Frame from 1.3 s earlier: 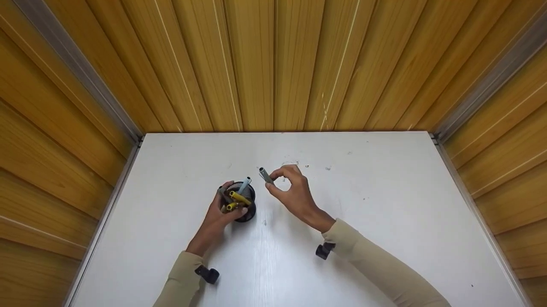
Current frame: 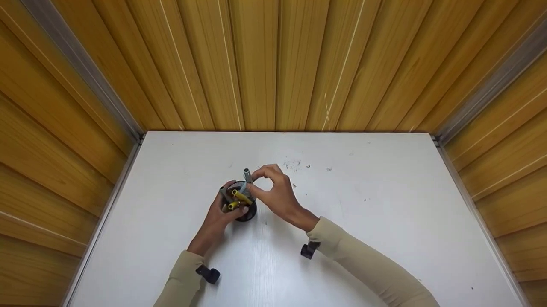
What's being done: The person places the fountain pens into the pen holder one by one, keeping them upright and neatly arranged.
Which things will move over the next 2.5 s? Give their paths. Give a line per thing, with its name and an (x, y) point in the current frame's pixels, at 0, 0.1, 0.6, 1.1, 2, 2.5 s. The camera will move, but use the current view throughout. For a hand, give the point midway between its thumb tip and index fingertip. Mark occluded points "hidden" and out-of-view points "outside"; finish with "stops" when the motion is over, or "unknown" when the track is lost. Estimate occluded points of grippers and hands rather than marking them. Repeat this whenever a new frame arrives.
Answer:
grey-green fountain pen: (248, 178) (247, 178) (244, 192) (245, 205) stops
left hand: (245, 196) (245, 197) (245, 197) (244, 196) (240, 206) (238, 205)
right hand: (252, 186) (251, 186) (249, 190) (269, 189) (326, 183) (339, 192)

